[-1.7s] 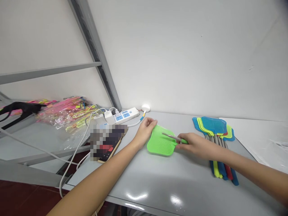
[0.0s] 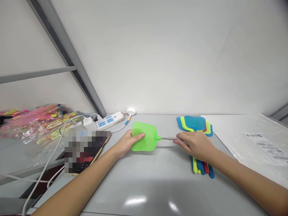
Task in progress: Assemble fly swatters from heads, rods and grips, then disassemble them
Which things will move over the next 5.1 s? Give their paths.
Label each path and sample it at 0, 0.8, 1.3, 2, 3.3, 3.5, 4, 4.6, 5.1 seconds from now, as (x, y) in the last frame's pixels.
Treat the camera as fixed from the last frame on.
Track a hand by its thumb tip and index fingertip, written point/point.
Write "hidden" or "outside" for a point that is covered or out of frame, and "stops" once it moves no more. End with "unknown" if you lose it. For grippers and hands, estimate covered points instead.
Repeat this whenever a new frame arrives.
green mesh fly swatter head: (145, 137) (145, 137) (146, 140) (144, 137) (146, 122) (151, 123) (156, 133) (138, 119) (122, 114)
telescopic metal rod with green grip: (184, 139) (183, 139) (185, 141) (184, 143) (183, 144) (188, 159) (197, 172) (185, 149) (177, 144)
left hand: (145, 135)/(149, 135) (145, 134)/(149, 135) (151, 138)/(154, 136) (146, 136)/(148, 134) (158, 129)/(164, 128) (163, 129)/(167, 130) (173, 147)/(177, 151) (151, 126)/(151, 124) (157, 132)/(163, 134)
right hand: (176, 140)/(182, 144) (176, 141)/(180, 140) (175, 143)/(184, 144) (174, 143)/(178, 143) (175, 143)/(177, 142) (174, 148)/(175, 151) (174, 149)/(174, 162) (176, 147)/(181, 157) (177, 146)/(180, 154)

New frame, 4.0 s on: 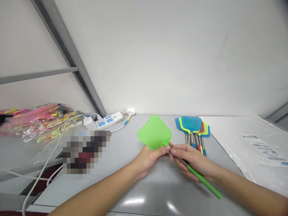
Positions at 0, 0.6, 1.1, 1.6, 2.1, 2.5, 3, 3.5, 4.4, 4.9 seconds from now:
green mesh fly swatter head: (154, 133) (137, 119) (122, 114) (87, 101) (43, 98) (40, 107) (45, 121) (20, 107) (67, 126) (81, 131)
telescopic metal rod with green grip: (193, 170) (182, 148) (175, 144) (164, 135) (159, 133) (162, 135) (165, 140) (155, 134) (189, 143) (211, 130)
left hand: (170, 146)/(174, 150) (150, 126)/(150, 124) (156, 132)/(161, 134) (119, 110)/(123, 112) (74, 105)/(80, 107) (134, 122)/(145, 127) (149, 131)/(147, 147) (129, 119)/(125, 135) (145, 128)/(152, 145) (138, 121)/(140, 140)
right hand: (171, 148)/(171, 161) (173, 147)/(178, 156) (174, 146)/(177, 153) (186, 147)/(193, 154) (217, 155)/(225, 158) (218, 151)/(221, 150) (200, 149)/(209, 153) (207, 145)/(212, 149) (185, 145)/(188, 148) (215, 135)/(211, 132)

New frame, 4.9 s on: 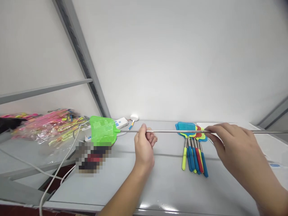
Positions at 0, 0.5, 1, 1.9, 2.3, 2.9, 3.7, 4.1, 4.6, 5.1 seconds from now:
green mesh fly swatter head: (104, 131) (109, 150) (120, 148) (124, 157) (114, 151) (101, 146) (117, 151) (94, 148) (123, 148) (133, 147)
telescopic metal rod with green grip: (205, 131) (203, 150) (208, 158) (205, 154) (201, 155) (195, 151) (198, 155) (180, 150) (189, 154) (181, 157)
left hand: (147, 124)/(149, 140) (128, 148)/(142, 148) (126, 152)/(132, 146) (134, 156)/(139, 150) (127, 151)/(131, 146) (109, 148)/(113, 141) (132, 151)/(135, 145) (106, 147)/(111, 142) (141, 150)/(146, 145) (146, 149)/(149, 145)

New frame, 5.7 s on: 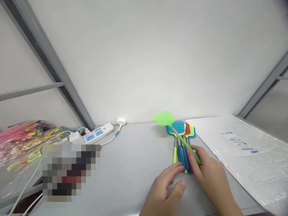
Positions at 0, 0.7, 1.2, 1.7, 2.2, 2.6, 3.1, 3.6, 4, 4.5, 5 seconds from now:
green mesh fly swatter head: (164, 118) (191, 126) (190, 123) (194, 126) (172, 141) (168, 144) (162, 127) (163, 131) stops
telescopic metal rod with green grip: (185, 143) (192, 151) (190, 151) (186, 154) (148, 146) (145, 148) (141, 134) (138, 135) stops
bunch of multicolored fly swatters: (182, 142) (183, 141) (185, 140) (185, 142) (156, 147) (154, 147) (148, 132) (145, 132) stops
left hand: (184, 181)/(184, 166) (181, 143)/(178, 142) (194, 138)/(183, 131) (191, 147)/(183, 128) (155, 156)/(160, 142) (159, 152)/(155, 142) (151, 136)/(149, 131) (149, 138)/(147, 127) (141, 140)/(146, 134) (147, 153)/(150, 144) (150, 162)/(150, 141)
right hand: (188, 153)/(188, 150) (192, 151)/(188, 148) (190, 151)/(187, 155) (195, 152)/(191, 154) (175, 155)/(170, 143) (163, 153)/(166, 146) (153, 141)/(155, 127) (143, 161)/(142, 161) (143, 162)/(140, 147) (153, 167)/(146, 148) (160, 163)/(151, 144)

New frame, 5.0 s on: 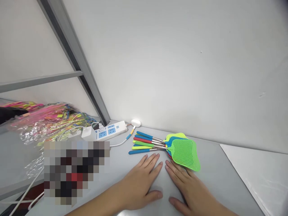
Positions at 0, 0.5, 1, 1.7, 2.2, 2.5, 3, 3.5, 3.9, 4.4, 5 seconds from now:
green mesh fly swatter head: (185, 154) (185, 154) (185, 154) (189, 155) (235, 182) (229, 170) (211, 158) (211, 159) (210, 159) (214, 157) (163, 179)
telescopic metal rod with green grip: (151, 145) (151, 145) (151, 145) (155, 147) (173, 184) (178, 198) (178, 202) (178, 201) (177, 203) (195, 212) outside
left hand: (161, 198)/(166, 165) (155, 176)/(162, 167) (144, 150)/(148, 142) (145, 149)/(148, 148) (162, 191)/(166, 188) (170, 211)/(169, 211) (159, 167)/(163, 151) (164, 146)/(163, 139) (163, 150)/(166, 138) (159, 174)/(168, 161) (161, 177)/(160, 167)

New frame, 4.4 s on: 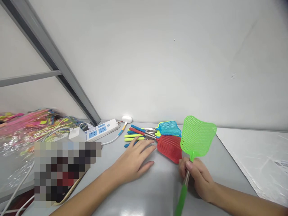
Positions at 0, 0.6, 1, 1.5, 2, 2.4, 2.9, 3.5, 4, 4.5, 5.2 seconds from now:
green mesh fly swatter head: (198, 137) (152, 164) (153, 164) (148, 165) (135, 156) (132, 169) (123, 185) (72, 190) (84, 184) (88, 182) (88, 182)
telescopic metal rod with green grip: (184, 188) (200, 194) (200, 199) (193, 193) (181, 176) (184, 181) (166, 195) (142, 182) (142, 182) (164, 190) (175, 180)
left hand: (151, 161)/(158, 149) (151, 163)/(148, 152) (149, 153)/(146, 141) (147, 147)/(146, 141) (133, 136)/(133, 131) (136, 148)/(137, 141) (104, 125)/(110, 140) (94, 194)/(107, 187) (105, 202)/(110, 179) outside/(144, 184) unknown
right hand: (185, 163)/(184, 181) (172, 174)/(183, 189) (172, 176)/(178, 194) (169, 175)/(177, 187) (168, 171)/(175, 179) (165, 177)/(166, 181) (146, 189)/(140, 189) (119, 189)/(113, 179) (116, 185)/(115, 173) (170, 158)/(155, 168) (179, 189)/(177, 190)

